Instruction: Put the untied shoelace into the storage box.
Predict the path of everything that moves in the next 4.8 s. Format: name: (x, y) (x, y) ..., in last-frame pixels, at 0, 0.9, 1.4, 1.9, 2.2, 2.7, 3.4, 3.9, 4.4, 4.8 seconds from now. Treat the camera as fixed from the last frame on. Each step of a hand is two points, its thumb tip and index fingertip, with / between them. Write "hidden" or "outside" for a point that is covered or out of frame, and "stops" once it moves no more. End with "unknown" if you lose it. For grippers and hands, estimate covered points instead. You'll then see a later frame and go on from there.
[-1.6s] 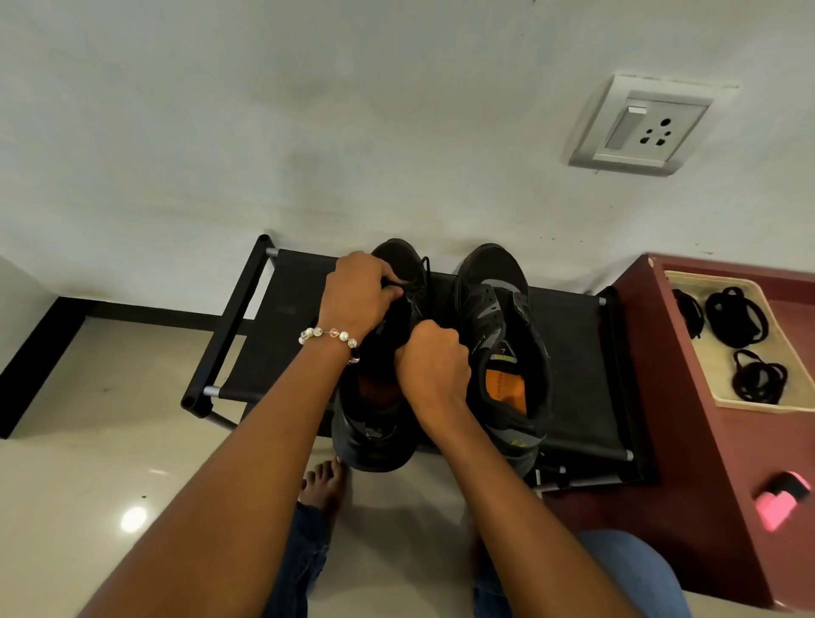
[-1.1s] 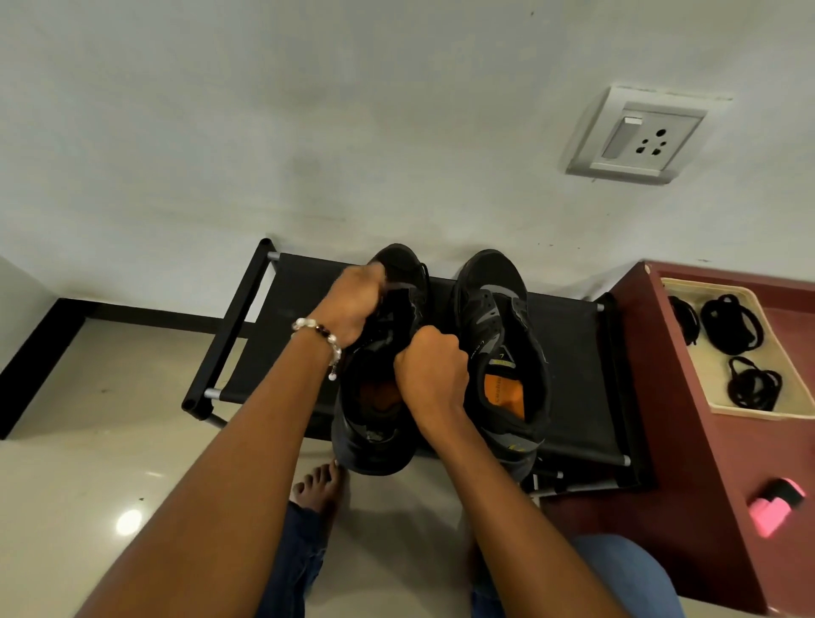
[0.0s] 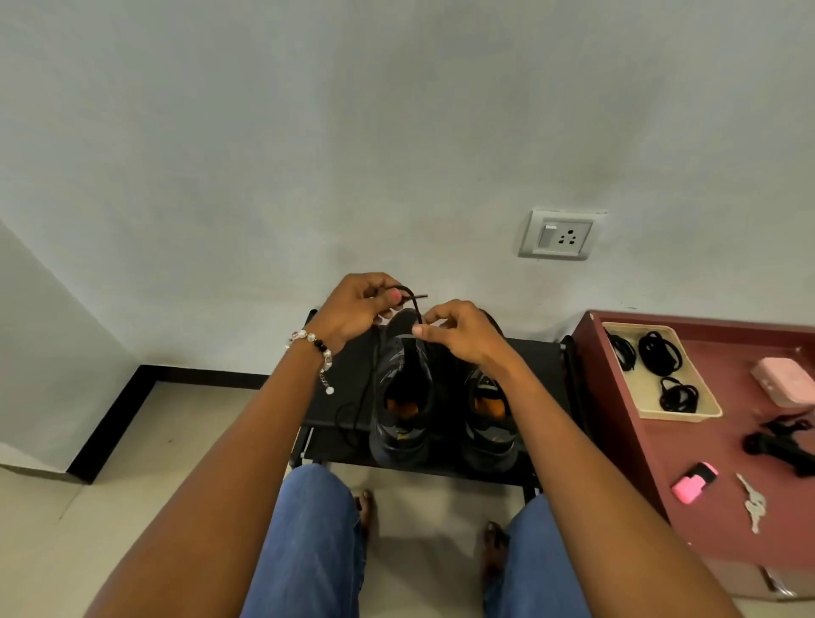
black shoelace: (407, 296) (422, 312) (377, 311) (401, 304) (371, 299) (399, 314) (408, 318) (366, 300) (385, 286) (403, 324)
left hand: (399, 295)/(409, 297) (418, 315)/(431, 333) (358, 260)/(374, 245) (396, 289)/(423, 279) (361, 285)/(372, 267) (394, 303)/(423, 287) (402, 311)/(430, 304) (358, 290)/(373, 274) (378, 289)/(407, 274) (391, 321)/(415, 314)
right hand: (413, 330)/(414, 326) (434, 300)/(418, 297) (391, 361)/(392, 362) (419, 278)/(407, 287) (387, 355)/(387, 363) (417, 262)/(413, 278) (413, 271)/(411, 279) (391, 349)/(386, 354) (417, 309)/(407, 322) (407, 300)/(406, 305)

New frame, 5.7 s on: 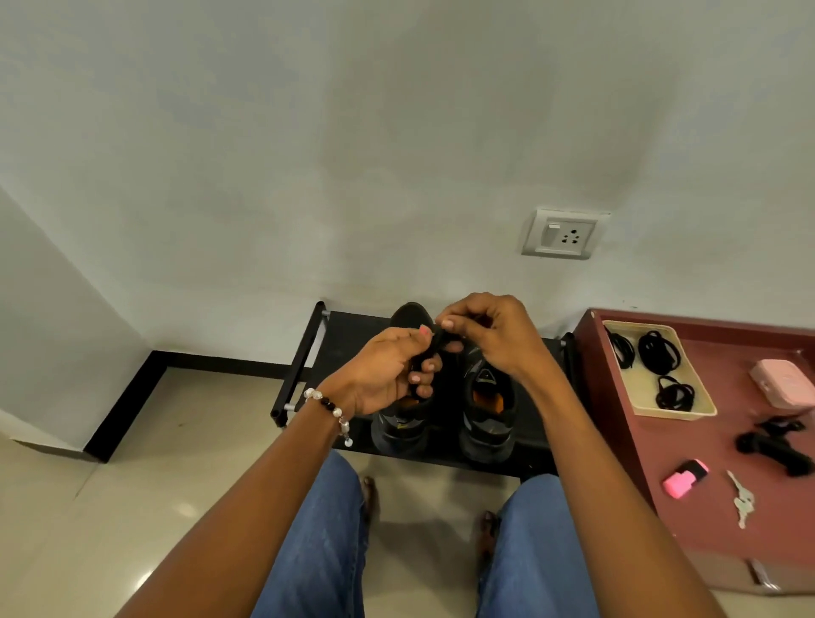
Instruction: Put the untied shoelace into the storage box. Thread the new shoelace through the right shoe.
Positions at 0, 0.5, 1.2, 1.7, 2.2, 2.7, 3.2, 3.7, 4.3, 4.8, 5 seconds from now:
black shoelace: (430, 344) (565, 374) (648, 376) (635, 389) stops
black shoelace: (675, 394) (675, 394) (675, 394) (675, 394) (675, 394) (675, 394) (673, 385) (633, 332) (522, 352) (527, 353) (543, 356)
left hand: (434, 331)/(460, 352) (562, 340)/(573, 364) (600, 350)/(609, 353) (584, 345)/(591, 350) (582, 346)/(589, 349) (595, 353)/(604, 357) (594, 355)/(601, 358) (601, 334)/(592, 304) (489, 361)/(498, 351) (505, 372)/(499, 355) (486, 361)/(487, 354)
right hand: (445, 322)/(438, 319) (582, 354)/(569, 343) (659, 368)/(656, 369) (629, 375)/(627, 374) (654, 382)/(644, 371) (648, 400)/(676, 398) (663, 394)/(680, 397) (646, 330)/(645, 329) (538, 334)/(528, 339) (548, 341)/(544, 343) (559, 345)/(550, 347)

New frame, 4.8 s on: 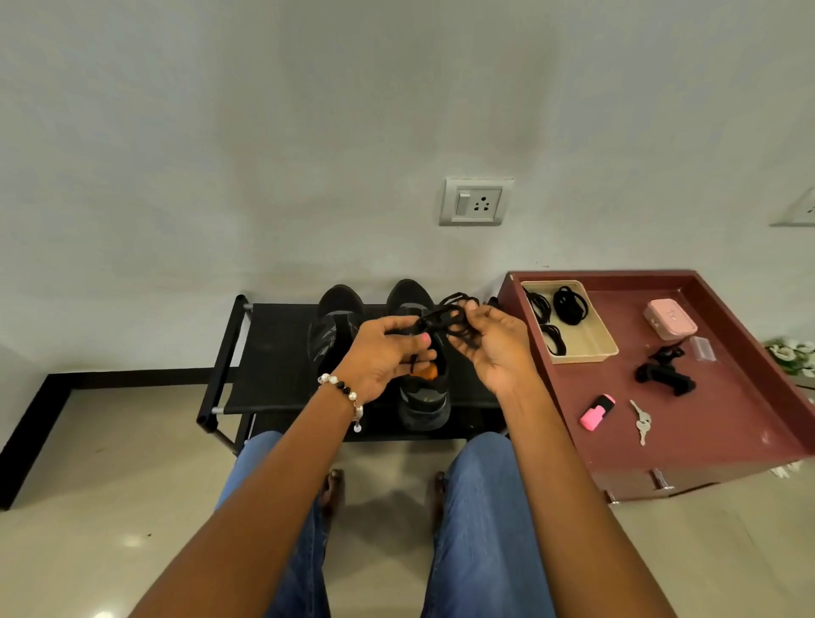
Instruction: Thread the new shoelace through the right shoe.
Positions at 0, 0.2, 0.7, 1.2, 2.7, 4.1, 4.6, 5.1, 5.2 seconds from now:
black shoelace: (446, 319) (462, 318) (472, 342) (459, 319) (399, 291) (402, 295) (389, 279) (398, 293) (396, 293)
left hand: (428, 340)/(421, 324) (410, 332)/(410, 326) (414, 280)/(418, 275) (418, 294)/(415, 294) (403, 314)/(397, 304) (398, 299)/(394, 305) (371, 279)/(378, 288) (399, 312)/(394, 301) (392, 308)/(389, 310)
right hand: (465, 305)/(461, 308) (476, 308)/(468, 311) (462, 304)/(467, 288) (418, 307)/(419, 296) (415, 310)/(411, 315) (407, 317)/(401, 324) (413, 312)/(408, 323) (407, 307)/(409, 324) (406, 307)/(404, 322)

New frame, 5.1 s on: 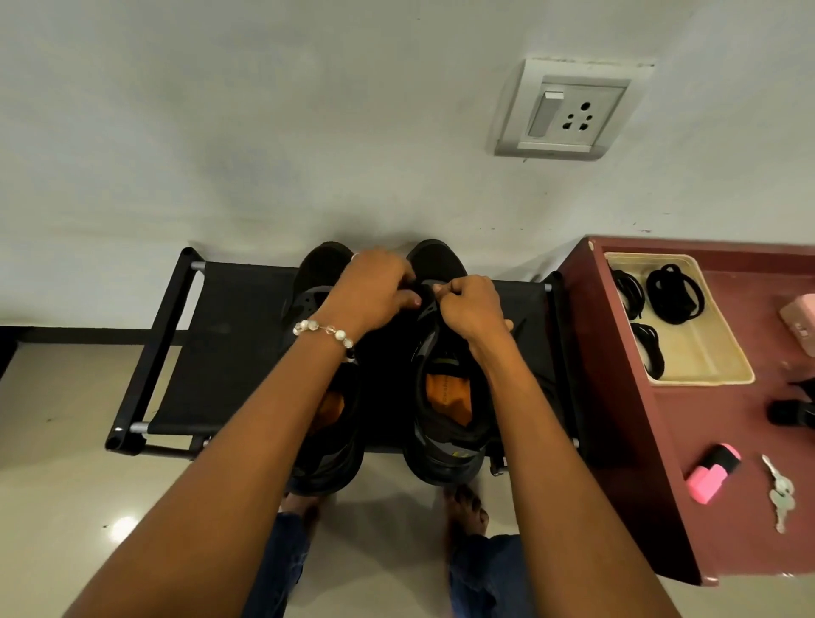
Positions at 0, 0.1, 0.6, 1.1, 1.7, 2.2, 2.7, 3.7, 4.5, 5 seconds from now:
black shoelace: (420, 293) (416, 292) (346, 226) (340, 235) (477, 263) (472, 263) (468, 265) (467, 272) (453, 295) (459, 297)
left hand: (417, 295)/(411, 276) (406, 288)/(402, 290) (278, 187)/(290, 188) (269, 159)/(275, 165) (437, 245)/(442, 249) (461, 261)/(467, 255) (473, 277)/(478, 265) (415, 251)/(416, 255) (444, 288)/(440, 295) (447, 292)/(434, 297)
right hand: (430, 285)/(431, 313) (429, 286)/(424, 310) (431, 281)/(432, 308) (450, 262)/(450, 296) (487, 258)/(487, 263) (479, 261)/(483, 263) (471, 259)/(474, 261) (474, 272)/(472, 270) (443, 310)/(462, 298) (463, 310)/(461, 295)

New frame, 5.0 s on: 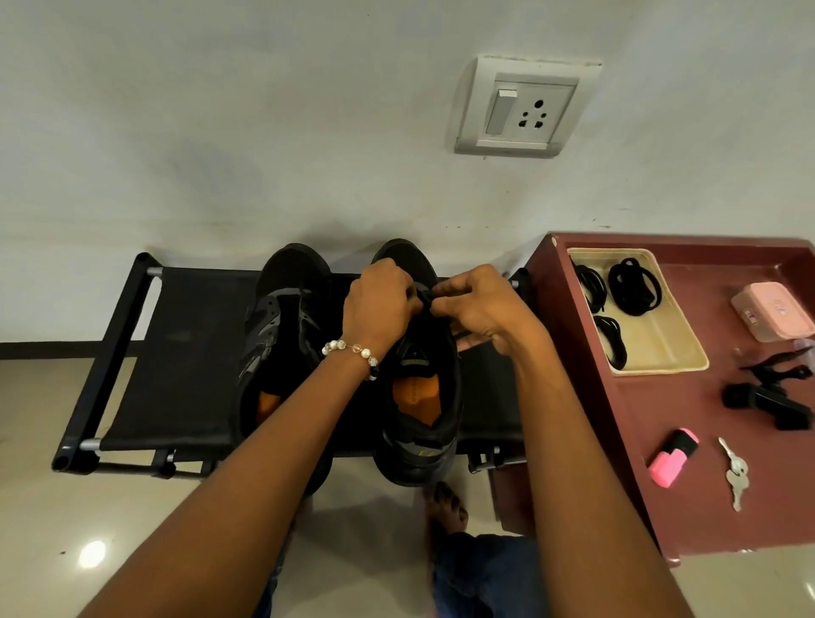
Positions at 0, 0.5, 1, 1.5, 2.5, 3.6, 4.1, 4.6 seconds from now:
black shoelace: (425, 296) (425, 297) (423, 292) (419, 291) (421, 271) (417, 276) (397, 257) (445, 100)
left hand: (413, 292)/(401, 297) (420, 290)/(413, 291) (409, 288)/(409, 288) (409, 295)/(420, 290) (386, 244)/(412, 249) (413, 254)/(422, 261) (403, 218)/(409, 225) outside
right hand: (429, 309)/(428, 293) (430, 310)/(422, 299) (428, 295)/(428, 289) (421, 288)/(427, 302) (427, 257)/(425, 245) (408, 247)/(410, 246) (425, 261)/(432, 253) (405, 310)/(441, 251)

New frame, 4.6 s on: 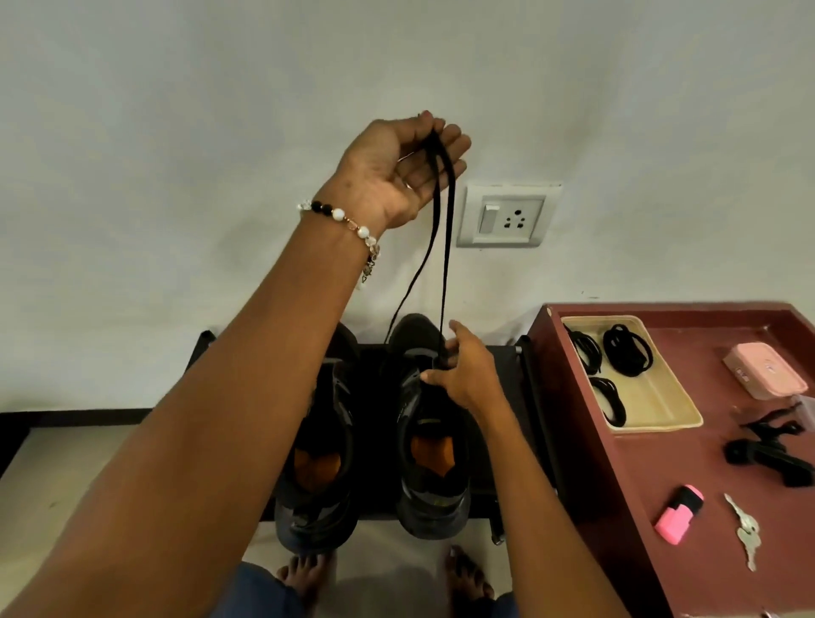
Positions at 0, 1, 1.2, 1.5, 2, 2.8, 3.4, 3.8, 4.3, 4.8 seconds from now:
black shoelace: (442, 223) (430, 308) (434, 283) (437, 269) (442, 262) (433, 253) (434, 253) (432, 327) (415, 349) (446, 341)
left hand: (435, 134)/(442, 137) (451, 393)/(414, 388) (444, 396)/(409, 388) (439, 386)/(407, 381) (433, 286)/(448, 298) (444, 188)/(459, 193) (440, 194)/(460, 204) (430, 316)/(429, 282) (402, 330)/(405, 343) (399, 336)/(407, 340)
right hand: (420, 374)/(449, 323) (440, 279)/(427, 287) (446, 226)/(430, 233) (447, 203)/(430, 207) (457, 206)/(448, 207) (416, 398)/(441, 392) (430, 275)/(431, 273) (443, 319)/(430, 325) (478, 345)/(492, 332) (492, 339)/(488, 342)

